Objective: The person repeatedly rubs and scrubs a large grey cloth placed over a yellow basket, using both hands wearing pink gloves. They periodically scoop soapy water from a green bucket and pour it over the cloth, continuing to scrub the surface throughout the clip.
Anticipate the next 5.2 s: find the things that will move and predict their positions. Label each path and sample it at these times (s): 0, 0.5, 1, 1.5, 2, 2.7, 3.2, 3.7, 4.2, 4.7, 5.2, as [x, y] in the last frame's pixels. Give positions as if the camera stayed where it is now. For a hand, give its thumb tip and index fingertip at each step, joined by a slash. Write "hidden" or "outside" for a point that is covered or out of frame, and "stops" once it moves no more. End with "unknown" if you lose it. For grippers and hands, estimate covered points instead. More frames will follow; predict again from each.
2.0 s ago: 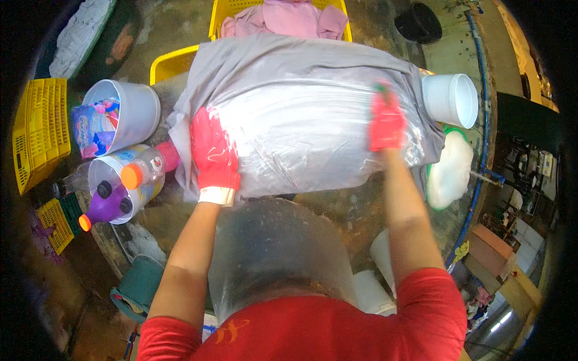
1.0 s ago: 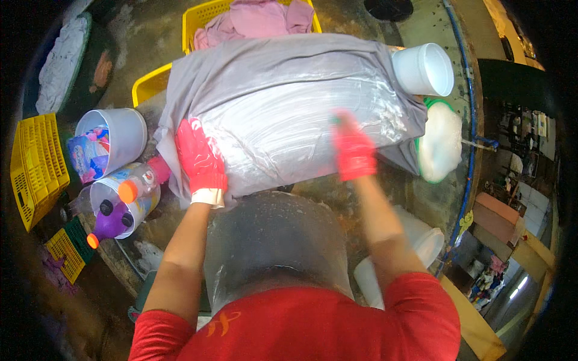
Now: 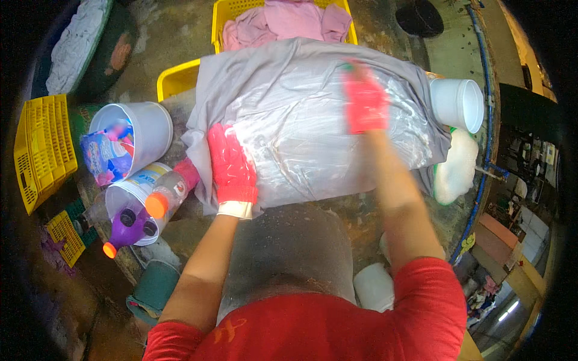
large grey cloth: [312, 125] [324, 125] [330, 124] [315, 123] [322, 129] [322, 115] [326, 119] [318, 122] [322, 136] [315, 143] [309, 145]
green scrub pad: [349, 69] [357, 106] [336, 145] [442, 142] [368, 137] [224, 144] [247, 150] [424, 143] [419, 137] [376, 81] [377, 87]
left hand: [248, 150]/[233, 130] [240, 147]/[223, 127] [230, 149]/[223, 125] [401, 169]/[412, 152] [243, 159]/[225, 140] [238, 161]/[218, 149] [234, 158]/[222, 142] [260, 109]/[252, 98] [348, 179]/[350, 161] [240, 165]/[225, 147] [251, 163]/[237, 143]
right hand: [351, 83]/[352, 63] [354, 126]/[356, 102] [337, 154]/[340, 134] [440, 146]/[441, 133] [441, 89]/[442, 84] [238, 141]/[225, 119] [263, 161]/[256, 142] [424, 140]/[428, 129] [423, 130]/[424, 122] [368, 78]/[367, 64] [351, 86]/[354, 67]

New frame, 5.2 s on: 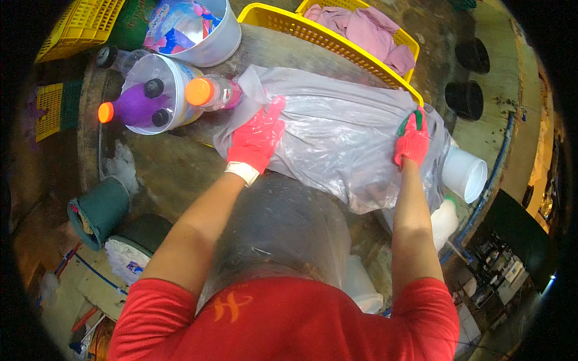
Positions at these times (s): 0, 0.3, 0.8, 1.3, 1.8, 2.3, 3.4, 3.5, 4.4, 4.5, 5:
large grey cloth: [336, 135] [346, 136] [334, 137] [334, 137] [340, 140] [341, 139] [364, 149] [370, 149] [395, 147] [382, 140] [360, 129]
green scrub pad: [411, 122] [310, 101] [363, 108] [401, 122] [405, 119] [392, 100] [461, 194] [465, 194] [462, 174] [489, 174] [316, 91]
left hand: [278, 124]/[276, 100] [276, 127]/[271, 106] [272, 132]/[272, 128] [274, 130]/[269, 130] [275, 134]/[271, 133] [276, 131]/[272, 132] [291, 129]/[280, 110] [304, 129]/[294, 106] [335, 151]/[324, 133] [299, 133]/[286, 117] [239, 122]/[236, 105]
right hand: [393, 110]/[400, 98] [337, 106]/[346, 85] [355, 115]/[361, 95] [380, 115]/[388, 100] [391, 116]/[403, 104] [385, 105]/[397, 93] [463, 188]/[465, 180] [471, 189]/[470, 179] [469, 168]/[465, 159] [480, 162]/[474, 151] [321, 104]/[322, 81]

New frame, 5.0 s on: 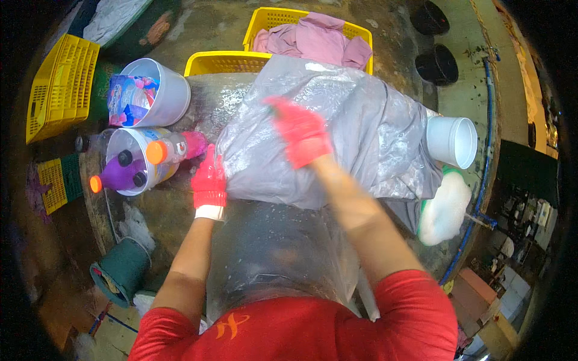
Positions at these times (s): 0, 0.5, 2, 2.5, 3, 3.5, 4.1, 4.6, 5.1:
large grey cloth: [334, 134] [334, 136] [341, 141] [334, 142] [350, 147] [346, 144] [412, 154] [376, 153] [335, 136]
green scrub pad: [275, 112] [246, 156] [403, 103] [368, 82] [378, 128] [336, 149] [469, 167] [362, 163] [213, 167]
left hand: [218, 161]/[211, 147] [217, 159]/[209, 143] [229, 156]/[224, 157] [229, 155]/[226, 162] [229, 155]/[223, 158] [214, 136]/[220, 112] [387, 3]/outside [310, 143]/[300, 139] [215, 160]/[208, 147]
right hand: [284, 122]/[278, 101] [271, 156]/[269, 135] [377, 107]/[385, 97] [364, 92]/[369, 79] [354, 142]/[360, 123] [333, 164]/[340, 146] [469, 165]/[469, 157] [440, 134]/[440, 127] [256, 133]/[250, 117]

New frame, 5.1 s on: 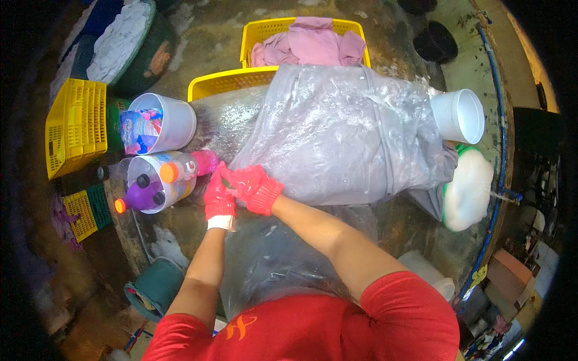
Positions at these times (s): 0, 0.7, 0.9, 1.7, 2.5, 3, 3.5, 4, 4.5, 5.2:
large grey cloth: [339, 135] [338, 140] [338, 140] [354, 153] [347, 149] [349, 155] [351, 156] [354, 148] [350, 133] [335, 156]
green scrub pad: [227, 182] [318, 146] [397, 135] [320, 187] [445, 187] [442, 191] [440, 192] [465, 82] [401, 190] [477, 191]
left hand: [229, 176]/[222, 165] [225, 177]/[223, 169] [224, 175]/[221, 166] [181, 196]/[162, 168] [262, 196]/[246, 184] [258, 222]/[252, 224] [257, 224]/[251, 231] [187, 106]/[180, 75] [278, 178]/[241, 176] [185, 227]/[180, 223]
right hand: [261, 146]/[253, 132] [313, 161]/[309, 144] [378, 143]/[384, 124] [327, 186]/[330, 156] [439, 189]/[449, 174] [436, 194]/[447, 181] [435, 195]/[445, 183] [468, 84]/[457, 68] [395, 183]/[402, 173] [484, 182]/[477, 183]

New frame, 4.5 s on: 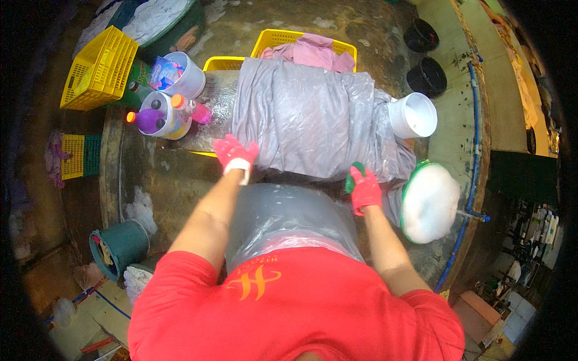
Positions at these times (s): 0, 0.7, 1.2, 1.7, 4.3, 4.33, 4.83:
large grey cloth: [316, 119] [297, 125] [298, 132] [294, 126] [300, 116] [291, 112] [313, 106]
green scrub pad: [355, 176] [430, 189] [427, 191] [420, 172] [370, 139] [375, 128] [414, 150]
left hand: [250, 143]/[221, 136] [163, 165]/[159, 165] [168, 179]/[161, 183] [181, 148]/[179, 136] [206, 80]/[215, 59] [197, 59]/[206, 36] [245, 66]/[225, 62]
right hand: [348, 165]/[359, 164] [437, 180]/[431, 181] [434, 183]/[426, 187] [432, 159]/[428, 161] [369, 120]/[364, 120] [381, 113]/[375, 114] [432, 142]/[417, 132]

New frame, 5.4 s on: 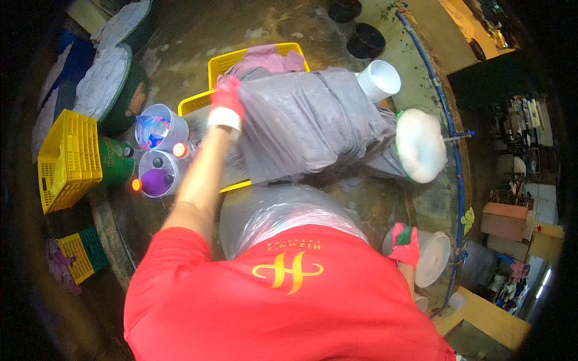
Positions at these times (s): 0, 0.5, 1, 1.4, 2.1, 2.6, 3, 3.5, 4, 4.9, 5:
large grey cloth: [303, 125] [292, 119] [285, 125] [310, 111] [282, 123] [270, 134] [279, 130] [271, 133] [316, 123] stops
green scrub pad: [403, 236] [374, 127] [383, 80] [365, 87] [385, 49] [226, 172] [319, 151] [404, 137] [454, 136] [455, 144] [455, 147]
left hand: [229, 86]/[223, 85] [227, 69]/[216, 56] [345, 116]/[333, 116] [203, 135]/[189, 142] [296, 125]/[295, 117] [226, 201]/[213, 193] [226, 197]/[213, 189] [221, 197]/[205, 188] [278, 146]/[271, 130] [321, 131]/[315, 115] [320, 129]/[314, 114]
right hand: [415, 227]/[404, 222] [371, 124]/[363, 115] [380, 84]/[375, 75] [360, 85]/[361, 82] [374, 47]/[364, 50] [234, 169]/[225, 161] [256, 150]/[251, 138] [406, 144]/[410, 142] [452, 138]/[456, 135] [458, 141]/[456, 140] [459, 144]/[457, 143]

